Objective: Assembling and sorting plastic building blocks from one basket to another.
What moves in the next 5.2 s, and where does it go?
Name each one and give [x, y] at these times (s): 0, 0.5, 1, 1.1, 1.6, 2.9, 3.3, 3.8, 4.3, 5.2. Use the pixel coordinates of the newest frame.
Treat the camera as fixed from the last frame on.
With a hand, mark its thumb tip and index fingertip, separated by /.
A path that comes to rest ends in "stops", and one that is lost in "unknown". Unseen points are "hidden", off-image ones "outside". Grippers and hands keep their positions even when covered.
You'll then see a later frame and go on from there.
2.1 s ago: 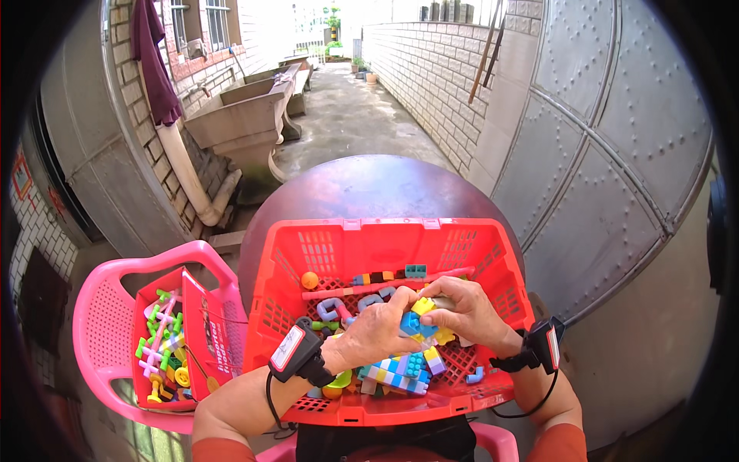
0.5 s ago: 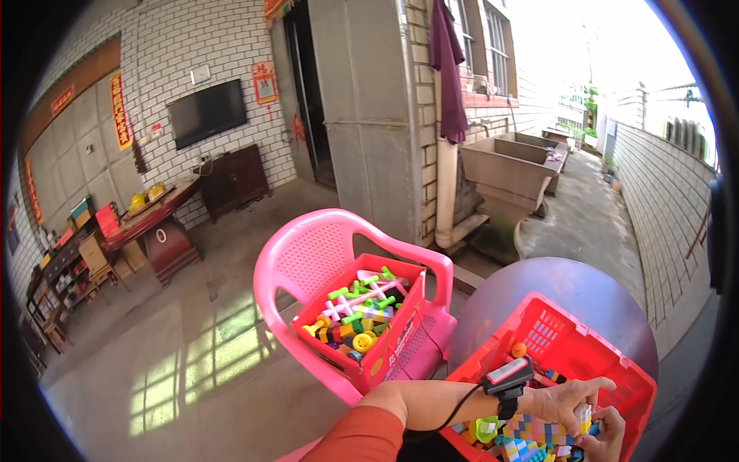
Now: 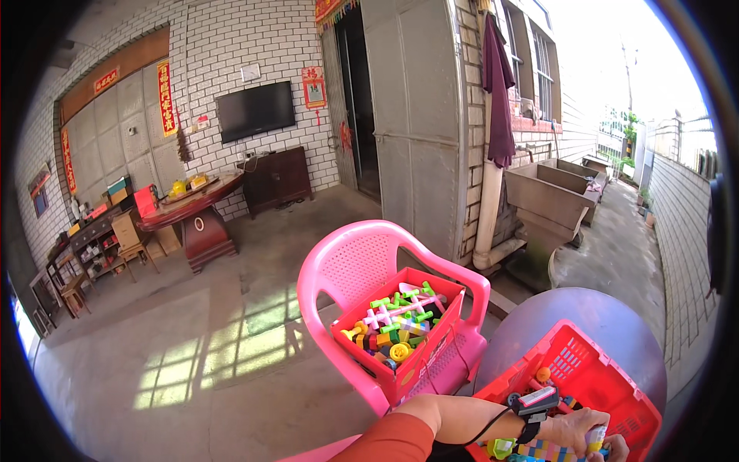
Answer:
long multicolored block assembly: [566, 449] [574, 446] [574, 449] [573, 449] [592, 448] [563, 451] stops
left hand: [577, 457]/[594, 432] [589, 459]/[588, 458] outside/[585, 457] outside/[587, 456] outside/[589, 461] [584, 456]/[593, 439] outside/[594, 441] outside/[586, 449] outside/[587, 458] [585, 451]/[583, 443]
right hand: [598, 450]/[599, 447] [598, 457]/[592, 459] [587, 458]/[588, 451] [592, 456]/[589, 449] [592, 450]/[596, 442] [595, 458]/[596, 452] [601, 457]/[603, 448] [600, 453]/[597, 452] [602, 459]/[598, 452] [619, 437]/[609, 440]

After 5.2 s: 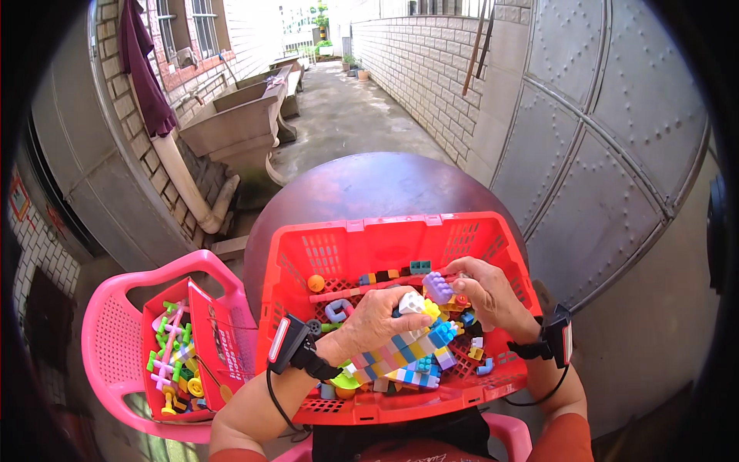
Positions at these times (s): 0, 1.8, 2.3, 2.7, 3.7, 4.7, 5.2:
long multicolored block assembly: [404, 344] [416, 335] [409, 331] [412, 328] [417, 319] [430, 306] [433, 313]
left hand: [429, 320]/[419, 311] [419, 352]/[422, 275] [419, 342]/[416, 266] [420, 349]/[426, 271] [415, 345]/[416, 313] [420, 336]/[427, 303] [430, 339]/[436, 312]
right hand: [453, 282]/[448, 284] [409, 331]/[416, 308] [422, 325]/[434, 314] [436, 306]/[433, 313] [441, 292]/[438, 290] [452, 291]/[445, 290] [439, 314]/[433, 310]

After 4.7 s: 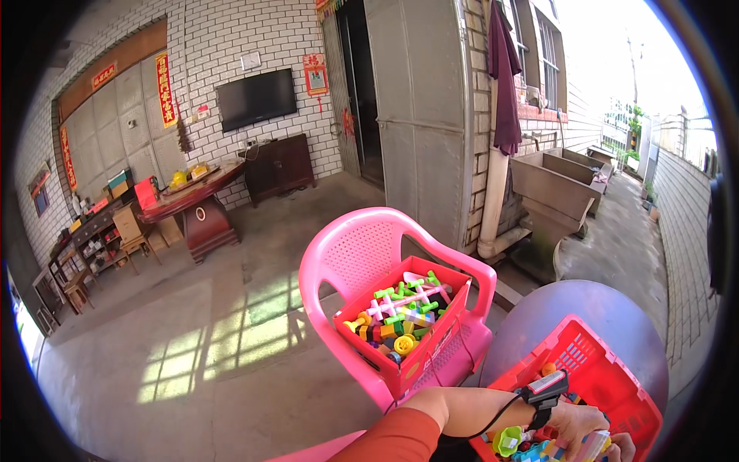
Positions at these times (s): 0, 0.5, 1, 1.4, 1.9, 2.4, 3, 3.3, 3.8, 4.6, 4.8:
long multicolored block assembly: [590, 447] [584, 454] [584, 452] [590, 443] [593, 438] [594, 433] [584, 434] [589, 431] [585, 435] [578, 440] [570, 437]
left hand: [562, 461]/[587, 445] outside/[580, 457] outside/[582, 449] [570, 459]/[597, 434] [574, 456]/[600, 430] [563, 443]/[586, 417] [576, 449]/[583, 442] [582, 445]/[588, 441] [578, 452]/[581, 444] [573, 457]/[576, 449] [598, 427]/[586, 431]
right hand: [611, 447]/[606, 445] [593, 455]/[589, 451] [587, 456]/[589, 448] [611, 444]/[603, 441] [586, 459]/[584, 453] [590, 452]/[601, 452] [577, 455]/[577, 446] [592, 451]/[587, 445] [599, 440]/[595, 444] [590, 447]/[583, 448] [607, 436]/[600, 438]

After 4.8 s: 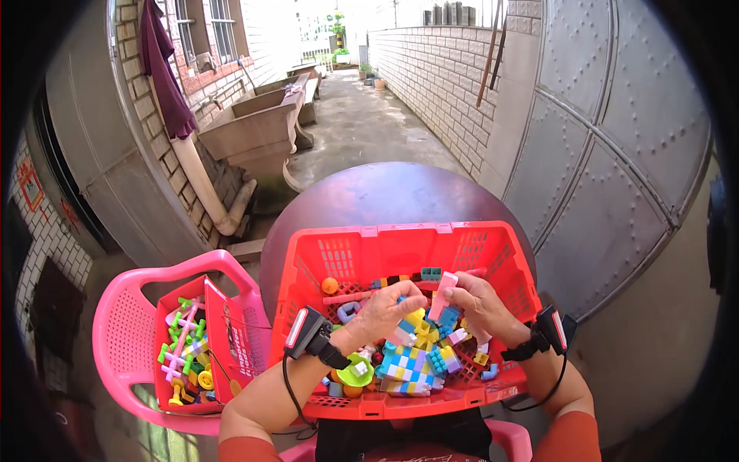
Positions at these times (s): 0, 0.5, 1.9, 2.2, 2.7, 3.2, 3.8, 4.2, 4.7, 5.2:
long multicolored block assembly: [404, 325] [416, 317] [422, 315] [416, 324] [420, 325] hidden hidden hidden hidden hidden
small pink and white block: hidden hidden hidden hidden hidden hidden [422, 319] [421, 307] [412, 299] [420, 308]
small yellow block: hidden hidden hidden hidden hidden hidden [437, 313] [437, 304] [440, 295] [436, 304]
left hand: [421, 297]/[418, 304] [431, 309]/[421, 297] [428, 330]/[423, 319] [423, 344]/[425, 327] [430, 344]/[426, 306] [426, 332]/[420, 282] [432, 332]/[429, 320] [429, 323]/[427, 305] [424, 315]/[422, 299] [429, 322]/[428, 304]
right hand: [443, 295]/[440, 297] [427, 314]/[429, 316] [437, 308]/[434, 311] [436, 331]/[433, 325] [425, 328]/[427, 322] [433, 313]/[438, 298] [434, 316]/[440, 318] [433, 311]/[435, 316] [438, 307]/[431, 310] [433, 325]/[427, 313]

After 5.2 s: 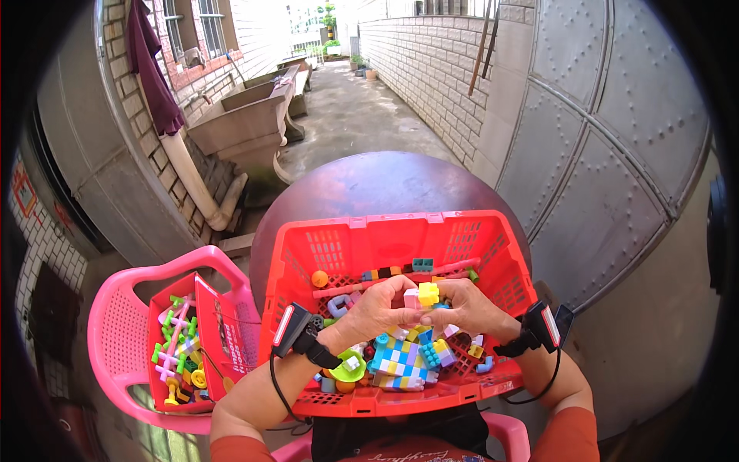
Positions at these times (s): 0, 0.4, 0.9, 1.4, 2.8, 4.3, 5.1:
checkered block panel: [400, 363] [400, 363] [400, 363] [400, 363] [426, 301] [417, 331] [413, 330]
crumpled white wipe: hidden [426, 305] [440, 297] [439, 285] [442, 272] [430, 287] [438, 270]
left hand: [422, 313]/[421, 295] [416, 309]/[417, 296] [386, 327]/[392, 306] [400, 337]/[407, 313] [408, 322]/[407, 269] [431, 316]/[433, 309] [418, 309]/[415, 295]
right hand: [425, 317]/[420, 305] [429, 306]/[433, 296] [445, 292]/[437, 284] [450, 270]/[445, 269] [445, 271]/[432, 264] [426, 297]/[423, 283] [433, 280]/[438, 269]

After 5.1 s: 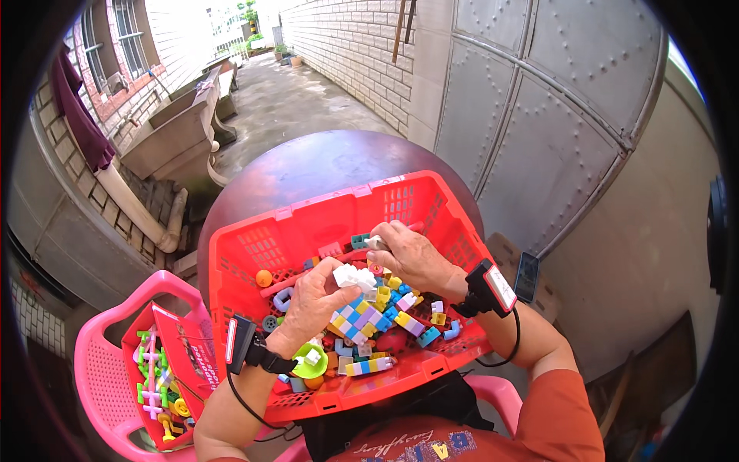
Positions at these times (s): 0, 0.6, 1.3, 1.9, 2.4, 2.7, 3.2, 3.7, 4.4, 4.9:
checkered block panel: [358, 313] [366, 318] [367, 312] [344, 258] [376, 275] [371, 272] [365, 275] [360, 272] [361, 291] [360, 285]
crumpled white wipe: [375, 244] [368, 269] [383, 251] [388, 229] [395, 232] [387, 232] hidden hidden [384, 257] [378, 263]
left hand: [360, 290]/[356, 275] [355, 298]/[347, 281] [353, 320]/[344, 283] [333, 267]/[315, 236] [361, 294]/[366, 270] [353, 289]/[355, 268] [347, 287]/[350, 267] [339, 282]/[344, 259] [350, 299]/[356, 275] [358, 299]/[350, 272]
right hand: [371, 255]/[376, 242] [369, 270]/[372, 259] [382, 260]/[382, 245] [385, 232]/[381, 227] [387, 234]/[385, 236] [391, 228]/[384, 224] [380, 251]/[378, 257] [378, 256]/[374, 255] [378, 256]/[366, 266] [366, 272]/[372, 269]

